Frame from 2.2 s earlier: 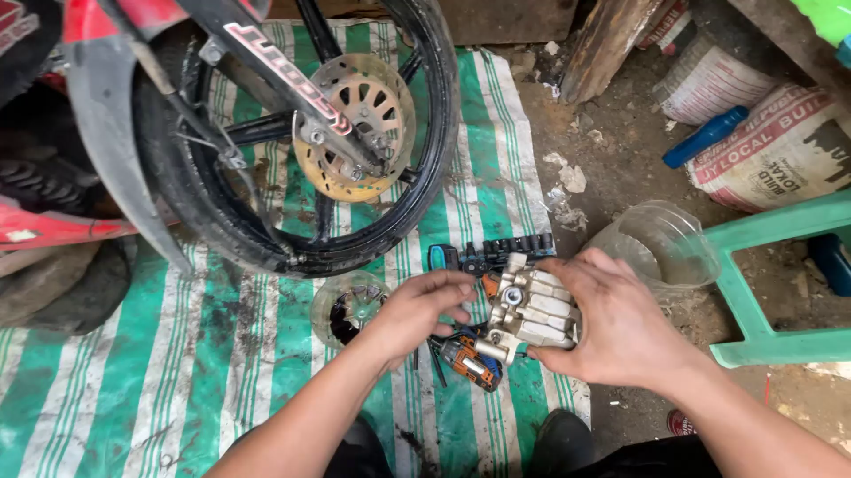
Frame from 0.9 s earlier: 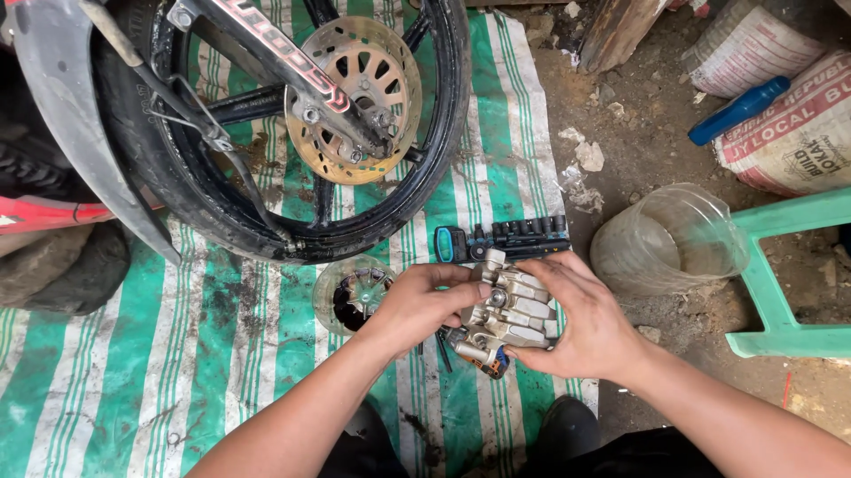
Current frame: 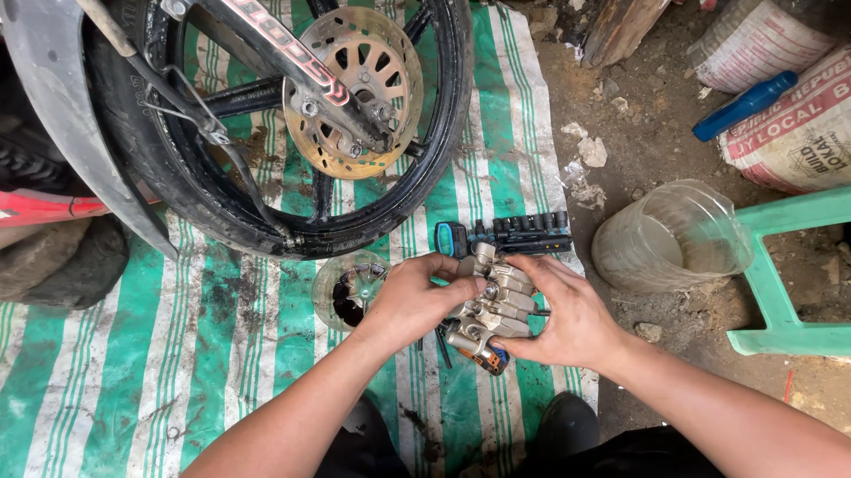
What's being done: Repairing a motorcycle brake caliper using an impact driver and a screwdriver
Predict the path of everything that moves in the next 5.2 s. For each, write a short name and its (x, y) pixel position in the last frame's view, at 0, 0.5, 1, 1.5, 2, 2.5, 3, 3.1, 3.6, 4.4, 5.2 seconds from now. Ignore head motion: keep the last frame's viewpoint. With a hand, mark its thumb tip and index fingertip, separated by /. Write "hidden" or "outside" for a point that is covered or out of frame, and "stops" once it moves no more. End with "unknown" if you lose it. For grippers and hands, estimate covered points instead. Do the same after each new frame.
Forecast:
silver brake caliper: (497, 303) (506, 307) (523, 312) (458, 291) (455, 277) (470, 279) (522, 298) (532, 296) (530, 276) (520, 186) (530, 182)
black brake hose: (217, 135) (217, 135) (217, 135) (217, 135) (217, 135) (226, 148) (229, 143) (248, 152) (266, 80) outside outside
metal banjo bolt: hidden hidden hidden hidden hidden hidden hidden hidden (473, 175) (490, 139) (500, 115)
left hand: (474, 287)/(461, 278) (464, 266)/(473, 275) (451, 261)/(450, 259) (241, 212)/(234, 197) (330, 249)/(330, 248) (308, 243)/(303, 252) (361, 232)/(367, 239) (402, 228)/(410, 216) (463, 187)/(480, 173) (463, 139)/(496, 113) (485, 101)/(504, 89)
right hand: (496, 337)/(508, 259) (509, 342)/(512, 264) (531, 352)/(535, 267) (475, 330)/(466, 248) (472, 316)/(453, 235) (482, 320)/(468, 234) (530, 343)/(525, 253) (538, 342)/(536, 255) (536, 322)/(530, 222) (537, 221)/(505, 140) (543, 228)/(534, 123)

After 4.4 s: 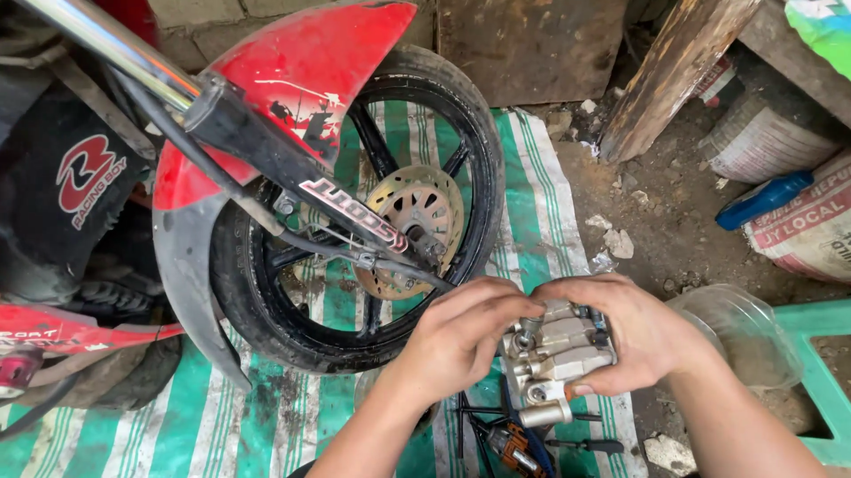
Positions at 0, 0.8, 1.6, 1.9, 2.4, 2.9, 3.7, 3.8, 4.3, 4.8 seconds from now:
silver brake caliper: (558, 352) (568, 350) (627, 374) (628, 380) (580, 390) (578, 382) (560, 378) (556, 379) (529, 394) (535, 422)
black brake hose: (362, 259) (411, 240) (424, 195) (399, 256) (420, 301) (445, 318) (422, 323) (415, 326) (389, 333) (368, 321)
metal banjo bolt: (529, 325) (539, 318) (651, 206) (608, 250) (548, 310) hidden hidden hidden (517, 331) (494, 340)
left hand: (504, 320)/(533, 307) (524, 305)/(540, 296) (633, 177)/(666, 183) (529, 260)/(541, 253) (537, 308)/(546, 302) (528, 340)/(542, 336) (521, 342)/(539, 336) (514, 343)/(534, 331) (492, 337)/(501, 288) (483, 330)/(430, 298)
right hand: (579, 389)/(538, 306) (587, 397)/(564, 295) (654, 433)/(622, 322) (652, 434)/(616, 335) (598, 439)/(578, 338) (592, 434)/(582, 324) (573, 428)/(564, 321) (569, 431)/(559, 326) (544, 435)/(533, 349) (548, 462)/(540, 376)

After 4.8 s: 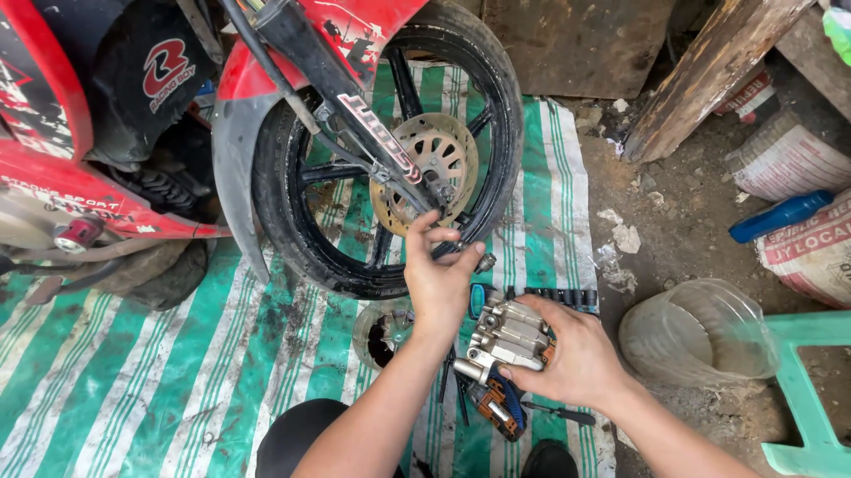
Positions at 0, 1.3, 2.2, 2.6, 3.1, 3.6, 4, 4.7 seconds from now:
silver brake caliper: (509, 339) (522, 315) (541, 279) (568, 261) (583, 258) (589, 256) (596, 256) (595, 250)
black brake hose: (376, 173) (382, 182) (395, 173) (404, 163) (414, 163) (420, 154) stops
metal banjo bolt: (485, 263) (519, 253) (528, 250) (554, 227) (572, 222) (577, 222) (581, 225) (586, 220)
left hand: (477, 252)/(435, 217) (473, 246)/(479, 237) (486, 235)/(490, 226) (506, 214)/(512, 207) (518, 209)/(524, 202) (520, 202)/(530, 196) (528, 203)/(534, 197) (529, 201)/(539, 195)
right hand: (514, 373)/(521, 301) (522, 352)/(541, 282) (533, 317)/(571, 247) (554, 297)/(592, 229) (569, 301)/(612, 226) (578, 298)/(616, 219) (581, 302)/(626, 218) (580, 273)/(609, 199)

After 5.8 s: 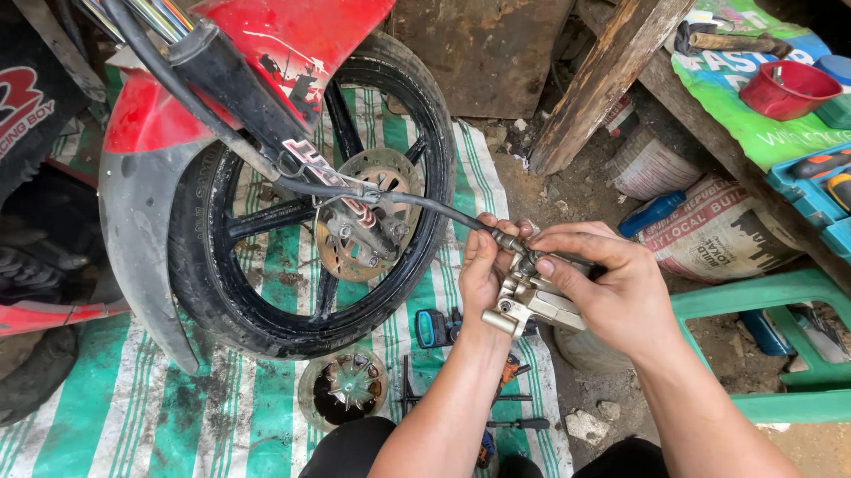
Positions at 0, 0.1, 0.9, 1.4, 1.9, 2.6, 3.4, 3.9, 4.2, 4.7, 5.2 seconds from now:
silver brake caliper: (543, 300) (540, 301) (530, 304) (528, 319) (517, 340) (528, 342) (527, 339) (528, 338) (527, 337) (515, 333) (509, 329)
metal banjo bolt: (531, 262) (527, 263) (522, 265) (527, 286) (513, 302) (527, 309) (537, 303) (538, 301) (543, 300) (528, 299) (521, 298)
left hand: (482, 232)/(493, 218) (481, 232)/(492, 222) (477, 232)/(490, 219) (481, 250)/(490, 257) (469, 264)/(473, 270) (479, 266)/(495, 250) (497, 265)/(497, 271) (506, 269)/(495, 268) (513, 269)/(504, 265) (497, 266)/(494, 257) (497, 269)/(493, 260)
right hand: (540, 267)/(536, 250) (536, 268)/(538, 254) (528, 276)/(524, 256) (538, 292)/(533, 278) (521, 312)/(518, 292) (533, 316)/(531, 301) (538, 309)/(539, 295) (539, 307)/(539, 293) (538, 308)/(546, 300) (524, 307)/(534, 301) (524, 305)/(531, 300)

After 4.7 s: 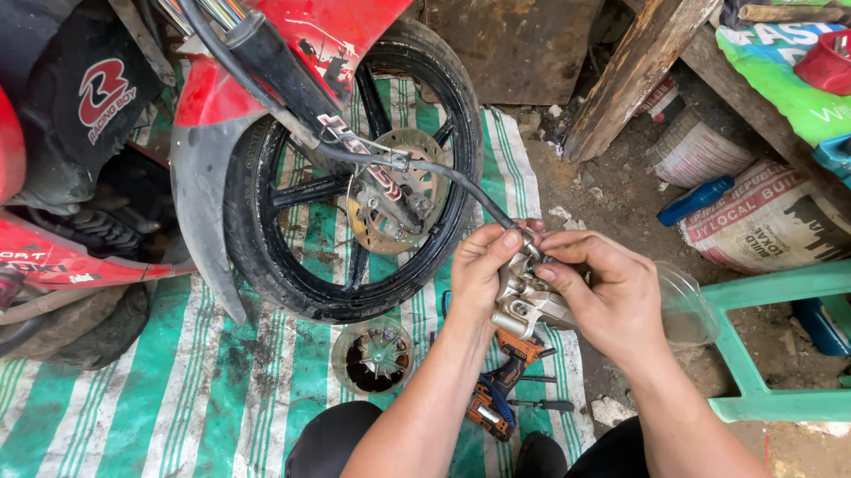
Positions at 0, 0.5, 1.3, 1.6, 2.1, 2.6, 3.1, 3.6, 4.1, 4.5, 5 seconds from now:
silver brake caliper: (532, 299) (527, 296) (523, 294) (524, 295) (519, 293) (514, 293) (516, 293) (515, 295) (512, 297) stops
metal banjo bolt: (541, 260) (536, 261) (530, 265) (536, 264) (532, 271) (528, 267) (529, 268) (528, 271) stops
left hand: (515, 236)/(513, 228) (515, 238)/(512, 230) (514, 241)/(510, 233) (513, 239)/(508, 235) (513, 245)/(509, 235) (510, 247)/(510, 237) (512, 246)/(512, 237) (505, 244)/(506, 235) (507, 250)/(504, 234) (495, 244)/(505, 235) (449, 220)/(506, 241)
right hand: (537, 267)/(547, 262) (538, 267)/(545, 262) (537, 265)/(540, 263) (542, 266)/(537, 248) (540, 272)/(539, 268) (534, 264)/(537, 268) (525, 273)/(538, 266) (532, 275)/(535, 266) (531, 273)/(531, 264) (531, 278)/(533, 269) (526, 276)/(527, 271)

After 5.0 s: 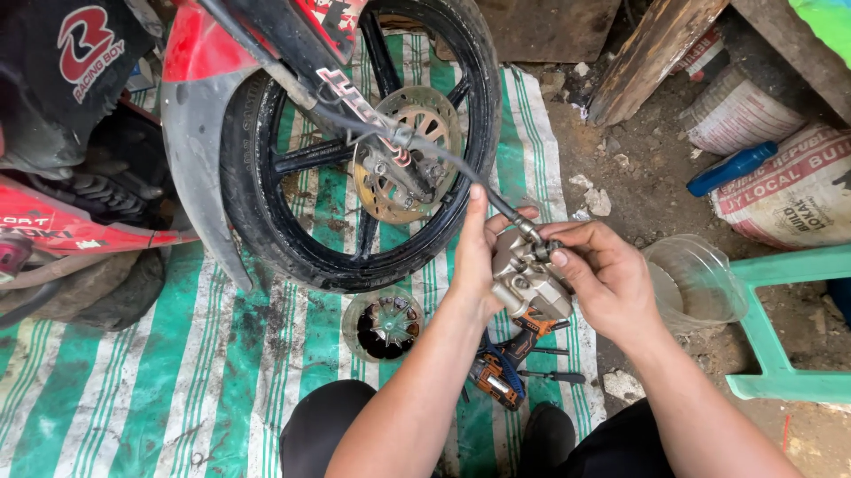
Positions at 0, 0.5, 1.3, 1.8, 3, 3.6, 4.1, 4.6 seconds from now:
silver brake caliper: (529, 276) (530, 281) (537, 275) (538, 274) (537, 275) (532, 279) (527, 262) (519, 252)
black brake hose: (402, 137) (404, 138) (402, 140) (407, 139) (407, 136) (392, 140) (385, 133) (378, 140)
metal banjo bolt: (548, 248) (550, 257) (540, 243) (550, 248) (545, 245) (537, 263) (531, 251) (523, 244)
left hand: (470, 192)/(531, 216) (465, 197)/(533, 216) (513, 205)/(527, 211) (526, 211)/(534, 213) (523, 213)/(531, 217) (505, 216)/(510, 228) (490, 214)/(506, 224) (483, 211)/(500, 220)
right hand: (552, 254)/(553, 250) (562, 275)/(560, 255) (552, 248)/(574, 249) (562, 265)/(592, 270) (554, 248)/(587, 272) (575, 248)/(580, 270) (518, 372)/(519, 369) (487, 354)/(497, 347)

